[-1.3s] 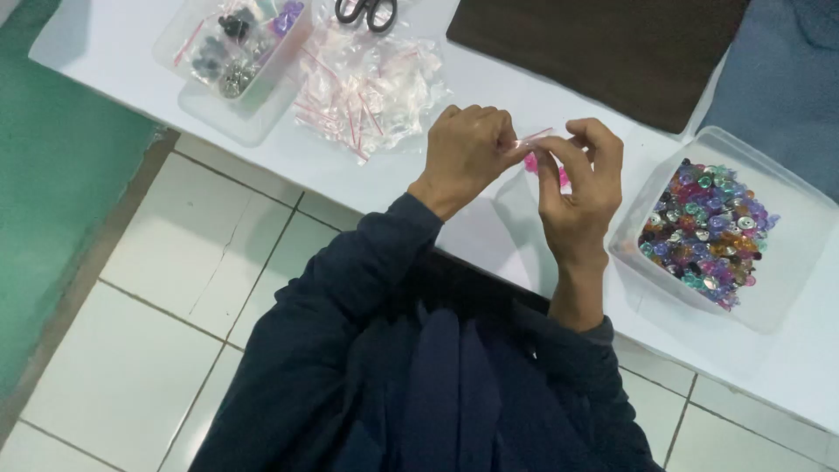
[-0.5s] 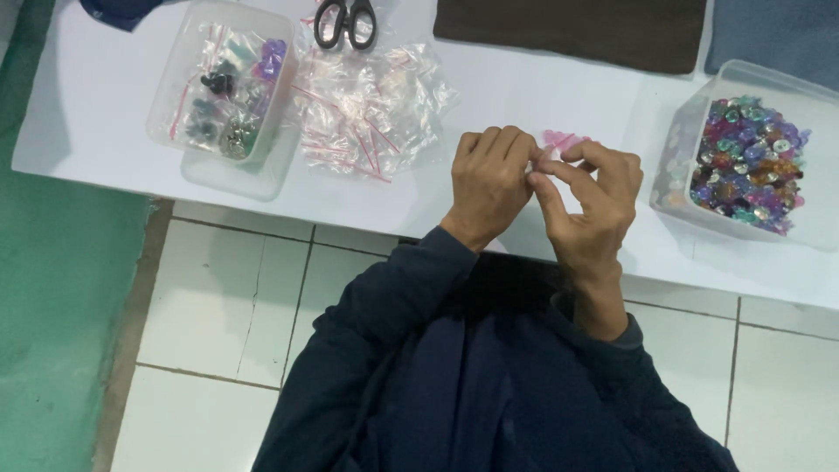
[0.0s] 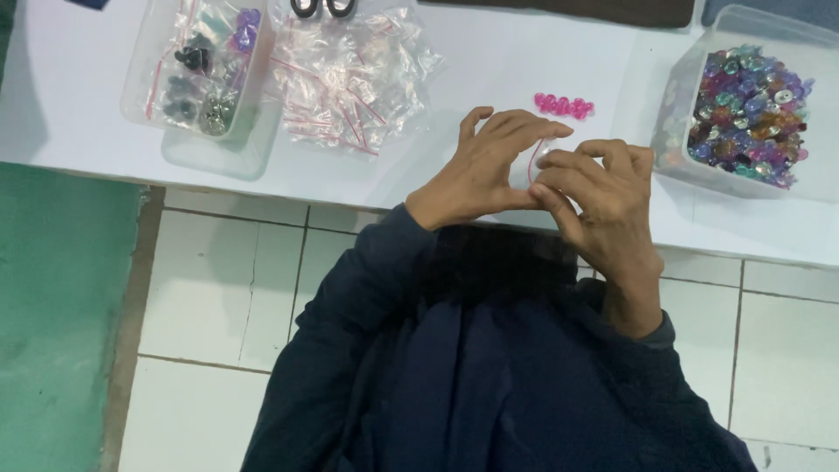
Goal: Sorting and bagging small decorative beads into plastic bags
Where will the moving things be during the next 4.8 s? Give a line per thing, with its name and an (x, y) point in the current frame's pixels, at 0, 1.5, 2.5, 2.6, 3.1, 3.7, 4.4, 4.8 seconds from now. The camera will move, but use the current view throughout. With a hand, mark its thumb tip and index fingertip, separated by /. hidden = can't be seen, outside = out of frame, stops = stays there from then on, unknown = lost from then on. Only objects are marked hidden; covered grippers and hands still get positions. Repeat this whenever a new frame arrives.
small clear zip bag with red seal: (544, 160) (545, 38) (543, 57) (541, 65) (543, 43) (541, 69) (551, 84) (553, 56)
bunch of pink beads: (564, 106) (564, 106) (564, 106) (564, 106) (569, 99) (564, 75) (577, 76) (571, 82)
left hand: (551, 204)/(566, 131) (546, 70)/(555, 7) (547, 86)/(551, 25) (546, 96)/(555, 34) (550, 76)/(547, 6) (543, 100)/(550, 34) (549, 115)/(562, 56) (561, 85)/(561, 28)
right hand: (526, 183)/(538, 184) (548, 96)/(551, 83) (562, 79)/(571, 65) (570, 68)/(579, 53) (552, 85)/(564, 83) (574, 58)/(574, 52) (585, 67)/(592, 58) (590, 70)/(593, 62)

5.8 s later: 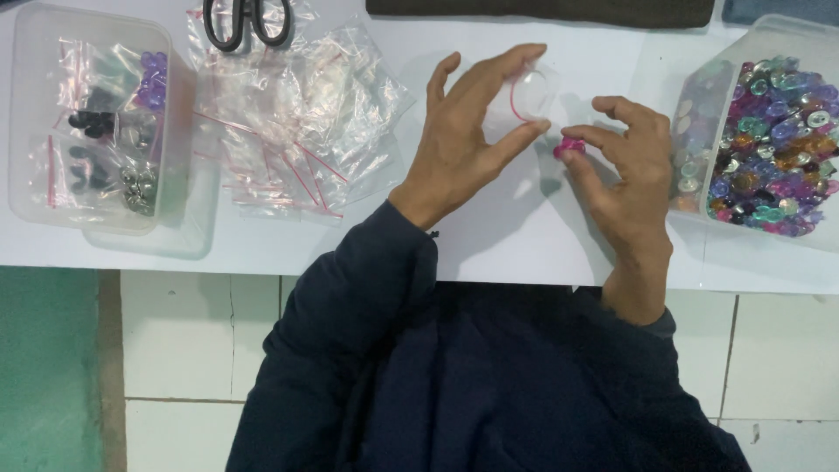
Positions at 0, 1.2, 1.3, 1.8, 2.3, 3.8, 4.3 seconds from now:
small clear zip bag with red seal: (528, 96) (548, 113) (551, 122) (542, 127) (553, 115) (557, 140) (535, 96)
bunch of pink beads: (569, 148) (579, 137) (579, 137) (574, 141) (590, 132) (587, 145) (599, 152)
left hand: (546, 127)/(535, 58) (566, 144)/(556, 76) (563, 151)/(560, 88) (546, 151)/(545, 97) (568, 135)/(562, 78) (552, 162)/(563, 109) (551, 115)/(545, 61)
right hand: (564, 148)/(570, 132) (567, 137)/(582, 131) (571, 140)/(583, 134) (562, 134)/(572, 130) (579, 120)/(590, 107) (574, 136)/(581, 116) (587, 152)/(596, 129)

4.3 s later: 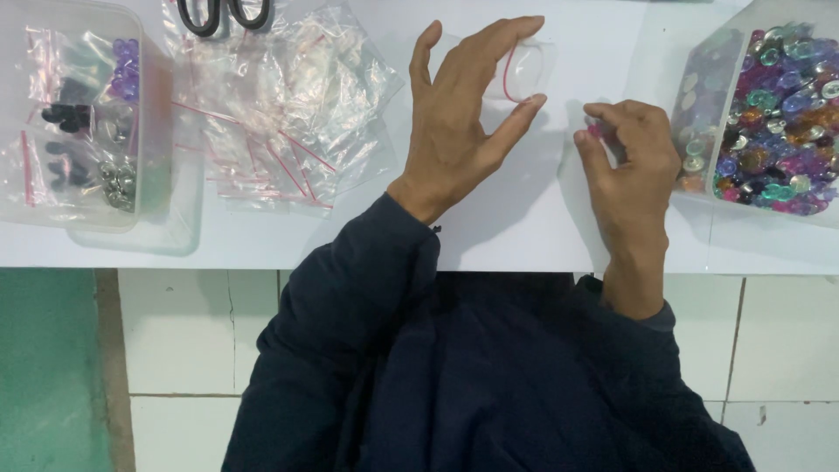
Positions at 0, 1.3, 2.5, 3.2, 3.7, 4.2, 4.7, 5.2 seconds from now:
small clear zip bag with red seal: (523, 71) (578, 111) (564, 85) (567, 102) (558, 97) (555, 102) (555, 93) (545, 98)
bunch of pink beads: (595, 130) (556, 119) (541, 119) (543, 137) (547, 135) (537, 136) (543, 139) (532, 126)
left hand: (542, 91)/(532, 32) (523, 91)/(528, 45) (531, 117)/(534, 96) (535, 121)/(531, 120) (536, 125)/(536, 121) (530, 117)/(532, 126) (531, 122)/(529, 129) (521, 85)/(530, 113)
right hand: (582, 130)/(592, 106) (603, 113)/(607, 107) (551, 132)/(595, 51) (558, 133)/(610, 47) (558, 134)/(592, 64) (552, 136)/(577, 71) (565, 122)/(581, 62) (560, 134)/(566, 115)

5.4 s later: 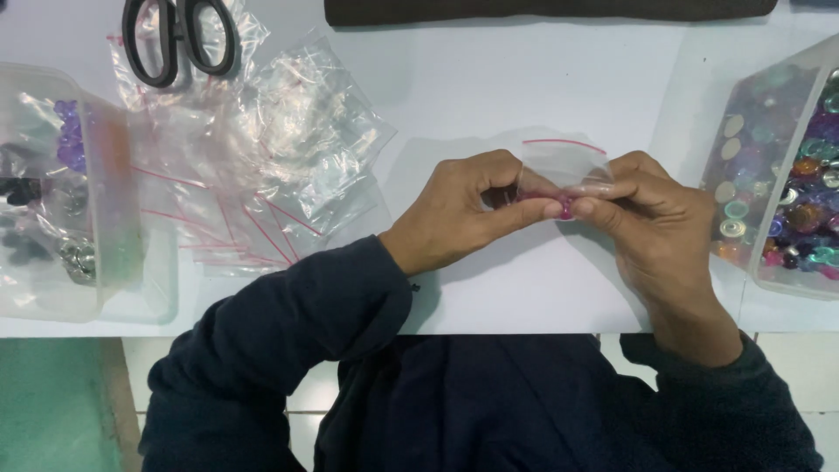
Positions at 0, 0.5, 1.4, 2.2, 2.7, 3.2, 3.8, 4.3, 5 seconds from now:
small clear zip bag with red seal: (564, 173) (564, 167) (585, 182) (582, 182) (588, 152) (569, 166) (580, 168) (574, 179) (572, 181)
bunch of pink beads: (558, 206) (541, 204) (537, 219) (543, 210) (555, 201) (537, 212) (551, 210) (557, 211) (543, 207)
left hand: (554, 212)/(562, 199) (555, 226)/(556, 201) (552, 229)/(560, 222) (554, 215)/(567, 205) (543, 188)/(552, 171) (541, 186)/(546, 179) (547, 196)/(547, 191) (553, 210)/(554, 199) (540, 184)/(543, 169)
right hand: (575, 207)/(584, 184) (572, 196)/(576, 177) (554, 220)/(557, 201) (562, 218)/(573, 178) (583, 185)/(592, 172) (568, 195)/(575, 184) (597, 181)/(605, 173) (595, 187)/(607, 180) (611, 183)/(621, 173)

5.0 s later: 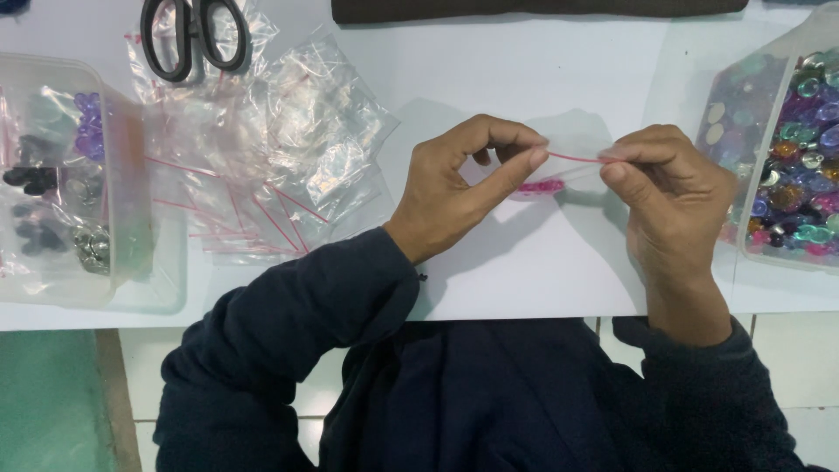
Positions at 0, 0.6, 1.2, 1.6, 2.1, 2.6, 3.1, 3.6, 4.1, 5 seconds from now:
small clear zip bag with red seal: (566, 160) (568, 166) (559, 175) (559, 180) (576, 182) (557, 163) (445, 219) (165, 244) (44, 213) (76, 224)
bunch of pink beads: (540, 186) (543, 182) (543, 158) (546, 167) (532, 183) (519, 199) (464, 258) (213, 251) (11, 186) (72, 224)
left hand: (537, 158)/(540, 146) (540, 165)/(542, 160) (552, 191)/(551, 192) (553, 197)/(550, 189) (538, 176)/(543, 169) (535, 167)/(535, 147) (355, 286)/(354, 266) (66, 374)/(66, 362) (11, 372)/outside (162, 295)/(113, 285)
right hand: (604, 164)/(612, 154) (606, 163)/(615, 160) (569, 188)/(580, 175) (565, 193)/(573, 182) (531, 204)/(535, 179) (535, 200)/(534, 191) (469, 258)/(456, 231) (144, 284)/(98, 238) outside (91, 147)/(80, 139)

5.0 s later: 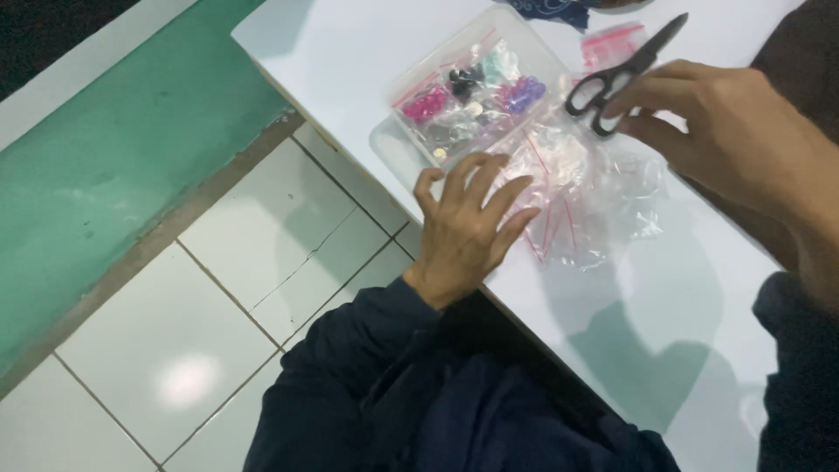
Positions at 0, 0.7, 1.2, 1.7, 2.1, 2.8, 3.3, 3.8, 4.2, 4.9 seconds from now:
left hand: (538, 207)/(524, 180) outside outside outside (838, 446)/(836, 437) outside outside outside outside outside
right hand: (624, 126)/(609, 116) outside outside outside outside outside outside outside outside outside

